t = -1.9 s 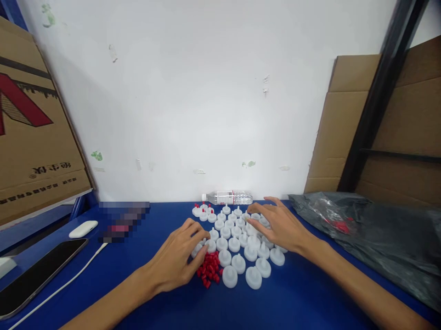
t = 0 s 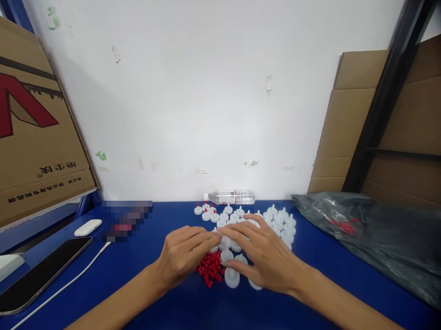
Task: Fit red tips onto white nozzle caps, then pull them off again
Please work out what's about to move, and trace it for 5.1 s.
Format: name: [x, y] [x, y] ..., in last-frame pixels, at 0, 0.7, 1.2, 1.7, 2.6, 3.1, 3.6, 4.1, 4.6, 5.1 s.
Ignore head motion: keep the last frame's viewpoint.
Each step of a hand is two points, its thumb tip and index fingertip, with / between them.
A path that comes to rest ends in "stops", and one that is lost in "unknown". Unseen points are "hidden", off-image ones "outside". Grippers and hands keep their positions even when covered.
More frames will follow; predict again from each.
white nozzle cap: [206, 216] [206, 216] [206, 216] [206, 216] [206, 216] [201, 229] [226, 251] [236, 242] [270, 215] hidden
small red tip: [206, 211] [206, 211] [206, 211] [206, 211] [201, 219] [199, 223] [219, 254] hidden hidden hidden
left hand: [211, 244]/[218, 239] [216, 246]/[221, 243] [204, 237]/[204, 246] [211, 252]/[224, 244] [197, 222]/[205, 209] [201, 224]/[200, 228] [221, 254]/[219, 251] [205, 244]/[201, 263] [216, 263]/[219, 265] [200, 221]/[206, 215]
right hand: [227, 260]/[220, 232] [227, 257]/[225, 244] [257, 212]/[255, 206] [253, 226]/[251, 224] [254, 219]/[251, 223] [253, 221]/[252, 226] [231, 264]/[224, 238] [241, 242]/[235, 230] [271, 218]/[265, 209] [262, 214]/[264, 212]

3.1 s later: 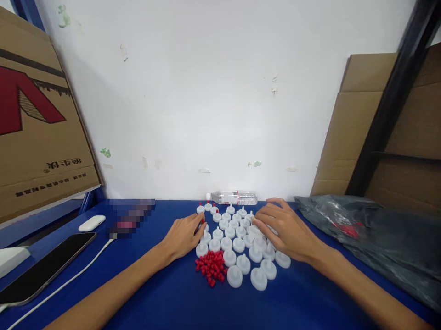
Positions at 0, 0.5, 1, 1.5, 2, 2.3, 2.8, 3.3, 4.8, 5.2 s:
white nozzle cap: [205, 227] [232, 249] [242, 241] [274, 216] hidden hidden hidden hidden hidden hidden
white nozzle cap: [217, 217] [217, 217] [217, 217] [217, 217] [217, 217] [217, 217] [235, 221] hidden hidden hidden
small red tip: [202, 222] [223, 252] hidden hidden hidden hidden hidden hidden hidden hidden
small red tip: [217, 211] [217, 211] [217, 211] [217, 211] [217, 211] [220, 214] [225, 221] hidden hidden hidden
left hand: [204, 223]/[202, 227] [224, 253]/[223, 250] [209, 242]/[205, 261] [219, 262]/[222, 265] [203, 220]/[209, 215] [218, 210]/[220, 206] [227, 224]/[231, 217] [234, 242]/[230, 252] [218, 253]/[214, 256] [219, 254]/[214, 257]
right hand: [257, 221]/[255, 227] [235, 264]/[228, 237] [245, 242]/[238, 229] [274, 219]/[268, 210] [266, 215]/[267, 213] [263, 214]/[264, 216] [244, 240]/[237, 213] [238, 255]/[243, 247] [274, 212]/[278, 214] [273, 214]/[277, 216]

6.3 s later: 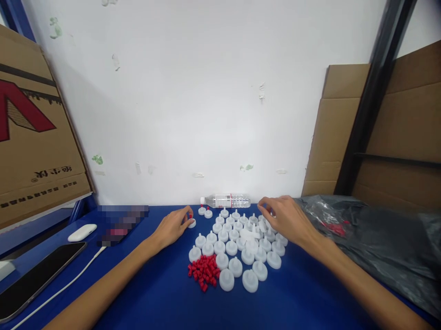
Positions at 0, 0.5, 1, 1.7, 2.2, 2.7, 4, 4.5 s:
white nozzle cap: [192, 223] [227, 240] [236, 241] [266, 214] hidden hidden hidden hidden
white nozzle cap: [202, 211] [202, 211] [202, 211] [202, 211] [202, 211] [202, 211] [227, 218] [233, 236]
small red tip: [189, 217] [218, 244] hidden hidden hidden hidden hidden hidden
left hand: [193, 219]/[192, 218] [223, 247]/[216, 247] [217, 250]/[207, 266] [216, 243]/[207, 253] [209, 253]/[206, 256] [207, 262]/[208, 261] [216, 224]/[221, 221] [216, 231]/[222, 233]
right hand: [262, 206]/[260, 210] [236, 266]/[226, 224] [245, 242]/[233, 241] [261, 214]/[257, 214] [249, 222]/[243, 219] [243, 232]/[232, 234] [236, 237]/[228, 212] [233, 241]/[230, 230]

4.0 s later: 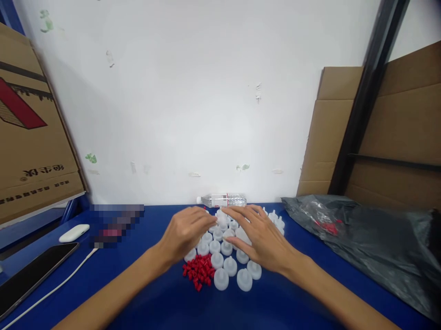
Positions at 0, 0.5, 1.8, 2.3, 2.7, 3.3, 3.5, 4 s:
white nozzle cap: [221, 218] [227, 236] hidden hidden hidden hidden hidden hidden
white nozzle cap: [204, 214] [204, 214] [204, 214] [204, 214] [203, 206] [212, 214] [213, 208] [235, 203]
left hand: [211, 224]/[215, 221] [210, 231]/[216, 233] [204, 258]/[209, 256] [202, 207]/[205, 204] [200, 205]/[201, 207] [203, 216]/[204, 223] [203, 207]/[199, 222] [206, 238]/[206, 242]
right hand: [230, 237]/[222, 212] [228, 241]/[224, 230] [211, 226]/[212, 228] [209, 232]/[210, 234] [212, 221]/[212, 220] [208, 225]/[214, 217] [216, 211]/[214, 205] [229, 211]/[231, 209]

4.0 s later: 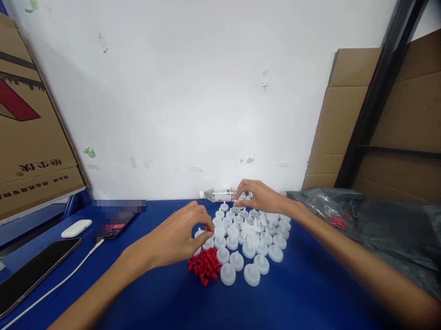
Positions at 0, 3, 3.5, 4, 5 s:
left hand: [212, 233]/[213, 237] [185, 214]/[182, 218] [177, 213]/[178, 214] [177, 212]/[179, 213] [180, 212]/[170, 200]

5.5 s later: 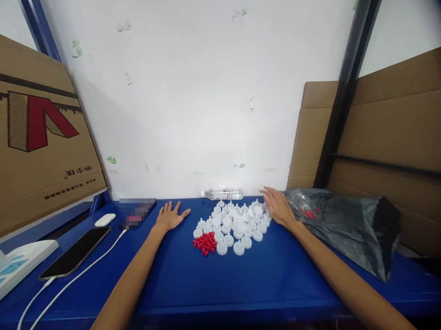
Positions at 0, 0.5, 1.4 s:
left hand: [189, 209]/[179, 202] [189, 207]/[180, 204] [175, 237]/[183, 207]
right hand: [266, 197]/[260, 192] [270, 196]/[263, 188] [275, 195]/[272, 188]

